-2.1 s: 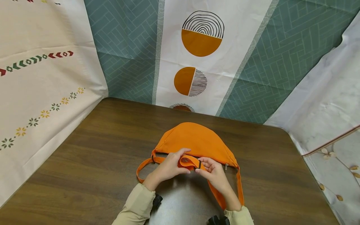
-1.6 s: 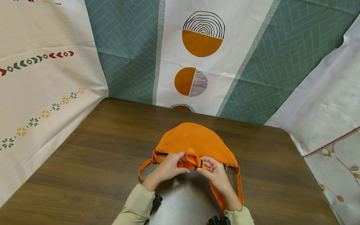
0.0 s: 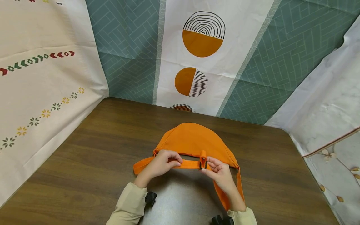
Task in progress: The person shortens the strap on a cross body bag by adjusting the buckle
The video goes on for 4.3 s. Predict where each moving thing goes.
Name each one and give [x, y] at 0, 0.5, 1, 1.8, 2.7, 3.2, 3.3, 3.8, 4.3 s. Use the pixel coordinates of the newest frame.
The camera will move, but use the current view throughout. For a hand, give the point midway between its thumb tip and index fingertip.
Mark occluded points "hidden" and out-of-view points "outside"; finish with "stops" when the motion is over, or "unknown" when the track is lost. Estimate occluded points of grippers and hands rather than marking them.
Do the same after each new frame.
left hand: [180, 165] [173, 164] [178, 166] [186, 168] [174, 165] [170, 164] [170, 164] [168, 162] [171, 162]

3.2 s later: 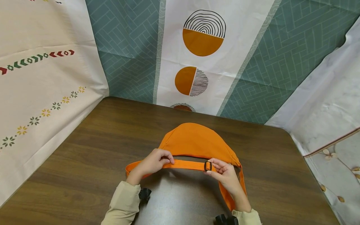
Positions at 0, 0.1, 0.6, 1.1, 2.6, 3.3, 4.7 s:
left hand: [170, 164] [170, 164] [168, 162] [171, 162] [189, 164] [191, 166] [191, 167]
right hand: [206, 168] [205, 168] [203, 167] [202, 166] [198, 166] [197, 166] [200, 168]

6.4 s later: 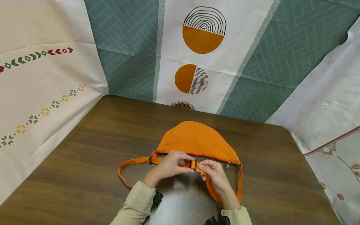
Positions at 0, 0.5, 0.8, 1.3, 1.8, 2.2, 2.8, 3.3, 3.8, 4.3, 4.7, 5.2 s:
right hand: [197, 167] [198, 165] [199, 166] [201, 167] [200, 167] [197, 168] [201, 170] [201, 170] [198, 170] [199, 171] stops

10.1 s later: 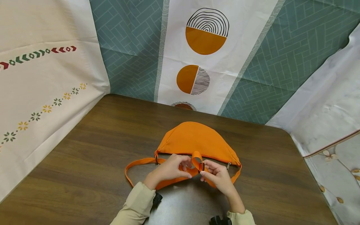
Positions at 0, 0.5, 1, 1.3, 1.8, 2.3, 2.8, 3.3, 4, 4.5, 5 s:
left hand: [191, 172] [191, 171] [187, 170] [184, 169] [176, 165] [174, 165] [182, 165] [191, 167] [191, 168] [183, 166] [177, 165]
right hand: [200, 170] [200, 169] [200, 168] [200, 169] [206, 167] [207, 166] [207, 165] [206, 165] [205, 165] [206, 168] [207, 169]

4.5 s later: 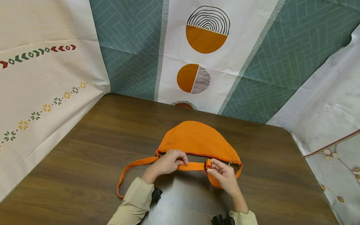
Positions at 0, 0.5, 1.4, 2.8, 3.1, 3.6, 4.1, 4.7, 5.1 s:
left hand: [183, 165] [177, 164] [175, 163] [194, 167] [195, 167] [196, 170] [196, 169] [197, 170] [198, 172]
right hand: [206, 167] [207, 168] [205, 168] [198, 168] [199, 168] [200, 169] [204, 173] [202, 171] [199, 170]

